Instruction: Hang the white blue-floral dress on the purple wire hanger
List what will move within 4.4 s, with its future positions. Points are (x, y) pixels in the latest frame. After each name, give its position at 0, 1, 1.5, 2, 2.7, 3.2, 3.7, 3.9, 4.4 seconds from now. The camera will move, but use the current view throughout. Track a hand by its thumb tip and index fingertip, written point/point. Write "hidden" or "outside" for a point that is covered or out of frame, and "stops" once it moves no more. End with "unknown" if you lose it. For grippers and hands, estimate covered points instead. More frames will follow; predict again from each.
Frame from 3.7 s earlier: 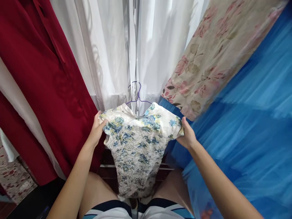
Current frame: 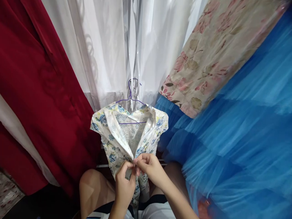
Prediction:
white blue-floral dress: (130, 149) (134, 148) (135, 145) (128, 141) (147, 177) (163, 189) (148, 141) (137, 144) (139, 140)
left hand: (135, 169)/(136, 175) (135, 113)/(138, 107) (135, 117)/(138, 116) (87, 111)/(88, 111) (156, 151)/(158, 153) (156, 192)/(160, 185) (126, 145)/(122, 152) (113, 138)/(111, 144) (102, 131)/(104, 130)
right hand: (133, 161)/(135, 168) (139, 113)/(141, 119) (138, 117)/(139, 122) (133, 133)/(136, 137) (154, 156)/(150, 162) (167, 173)/(160, 163) (152, 108)/(152, 108) (143, 108)/(142, 109) (144, 110)/(142, 111)

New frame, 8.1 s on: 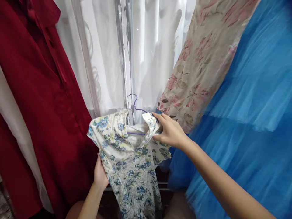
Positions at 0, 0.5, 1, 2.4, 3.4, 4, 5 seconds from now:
white blue-floral dress: (131, 161) (129, 170) (127, 167) (132, 173) (128, 154) (151, 174) (146, 201)
purple wire hanger: (133, 116) (130, 124) stops
right hand: (155, 135)/(152, 114) (144, 170)/(143, 166) (137, 174)/(141, 188) (135, 129)/(136, 135) (135, 151)/(140, 157) (154, 176)/(158, 182) (166, 188)/(162, 184)

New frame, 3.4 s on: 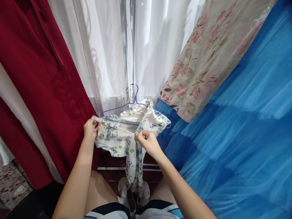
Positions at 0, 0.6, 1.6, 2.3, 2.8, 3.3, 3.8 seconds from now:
white blue-floral dress: (130, 139) (151, 157) (146, 177) (126, 144) (135, 143) (144, 149) (135, 147)
left hand: (96, 116)/(96, 121) (139, 145)/(141, 147) (123, 176)/(118, 174) (113, 113)/(116, 112) (115, 114)/(116, 115) (115, 118)/(116, 113) (104, 121)/(103, 119)
right hand: (137, 136)/(142, 142) (154, 159)/(156, 163) (165, 167)/(161, 164) (148, 129)/(145, 128) (164, 123)/(168, 109) unknown

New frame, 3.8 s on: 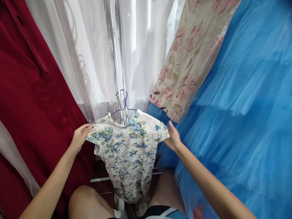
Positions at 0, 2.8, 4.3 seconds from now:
white blue-floral dress: (129, 152) (119, 161) (119, 148)
purple wire hanger: (126, 111) (115, 116) (115, 116)
left hand: (95, 127)/(94, 126) (103, 174)/(98, 169) (127, 184)/(126, 185)
right hand: (161, 124)/(156, 132) (138, 176)/(140, 186) (123, 124)/(122, 130)

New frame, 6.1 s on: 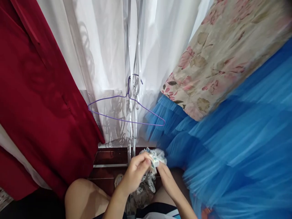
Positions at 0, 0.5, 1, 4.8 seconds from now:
white blue-floral dress: (149, 173) (162, 199) (139, 145) (132, 148)
left hand: (150, 160)/(154, 167) (146, 192)/(148, 191) (108, 135)/(107, 139) (132, 188)/(129, 176)
right hand: (156, 163)/(152, 169) (176, 190)/(170, 184) (153, 109)/(151, 106) (143, 170)/(144, 180)

